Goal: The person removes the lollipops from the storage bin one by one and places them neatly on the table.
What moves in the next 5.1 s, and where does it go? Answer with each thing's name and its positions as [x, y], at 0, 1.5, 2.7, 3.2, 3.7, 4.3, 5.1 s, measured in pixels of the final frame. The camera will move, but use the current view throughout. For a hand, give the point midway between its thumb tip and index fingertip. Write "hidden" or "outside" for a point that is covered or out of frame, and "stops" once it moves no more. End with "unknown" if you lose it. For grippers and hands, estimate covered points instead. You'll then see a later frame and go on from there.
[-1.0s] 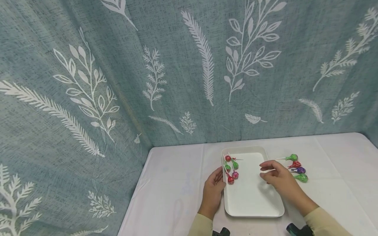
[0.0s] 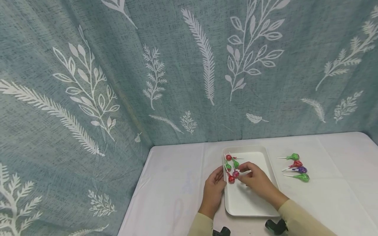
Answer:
pink lollipop: [236, 174] [238, 176] [248, 169] [256, 168] [264, 168] [277, 169] [298, 172]
right hand: [229, 172] [228, 174] [236, 167] [244, 165] [251, 164] [264, 164] [285, 168]

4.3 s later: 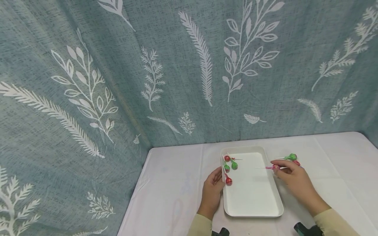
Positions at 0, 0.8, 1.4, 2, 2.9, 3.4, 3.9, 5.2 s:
pink lollipop: [275, 168] [295, 171] [303, 181] [302, 183] stops
right hand: [262, 164] [283, 167] [292, 175] [292, 177] [292, 166] [266, 167] [245, 173] [219, 179]

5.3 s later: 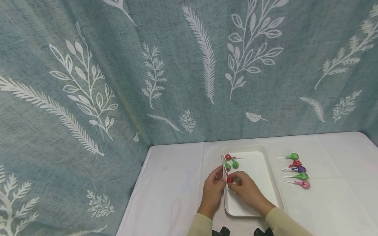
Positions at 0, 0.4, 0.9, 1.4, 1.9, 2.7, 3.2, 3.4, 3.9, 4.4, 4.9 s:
red lollipop: [229, 180] [229, 186] [232, 182] [236, 177] [242, 174] [251, 173] [261, 170] [265, 169] [277, 172] [286, 176] [297, 179]
right hand: [220, 179] [219, 185] [221, 179] [225, 175] [230, 171] [239, 171] [248, 167] [252, 167] [263, 168] [271, 171] [283, 173]

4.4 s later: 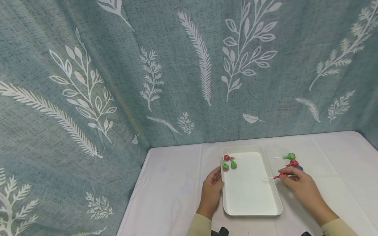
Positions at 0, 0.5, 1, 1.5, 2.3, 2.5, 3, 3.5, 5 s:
red lollipop: [282, 176] [294, 178] [304, 186] [304, 189] stops
right hand: [268, 171] [280, 173] [292, 179] [292, 182] [296, 178] [293, 173] [281, 169] [263, 167] [226, 164]

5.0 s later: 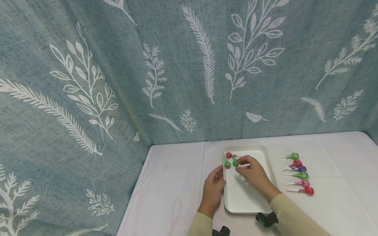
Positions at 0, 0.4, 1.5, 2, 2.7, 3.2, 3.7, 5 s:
green lollipop: [236, 163] [235, 162] [234, 162] [236, 160] [251, 156] [262, 159] [281, 166] [314, 196]
right hand: [228, 163] [226, 162] [223, 162] [226, 157] [240, 152] [249, 156] [267, 163] [300, 191]

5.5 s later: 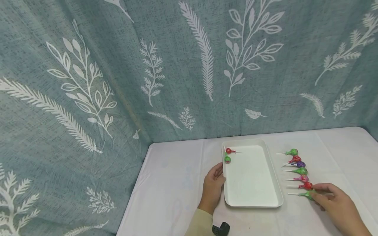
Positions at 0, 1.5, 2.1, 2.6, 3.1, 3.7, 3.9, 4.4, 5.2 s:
green lollipop: [227, 159] [227, 159] [227, 159] [227, 159] [227, 161] [229, 159] [232, 156] [242, 154] [260, 161]
right hand: [301, 187] [249, 160] [232, 156] [221, 155] [217, 160] [218, 157] [221, 154] [231, 152] [250, 158]

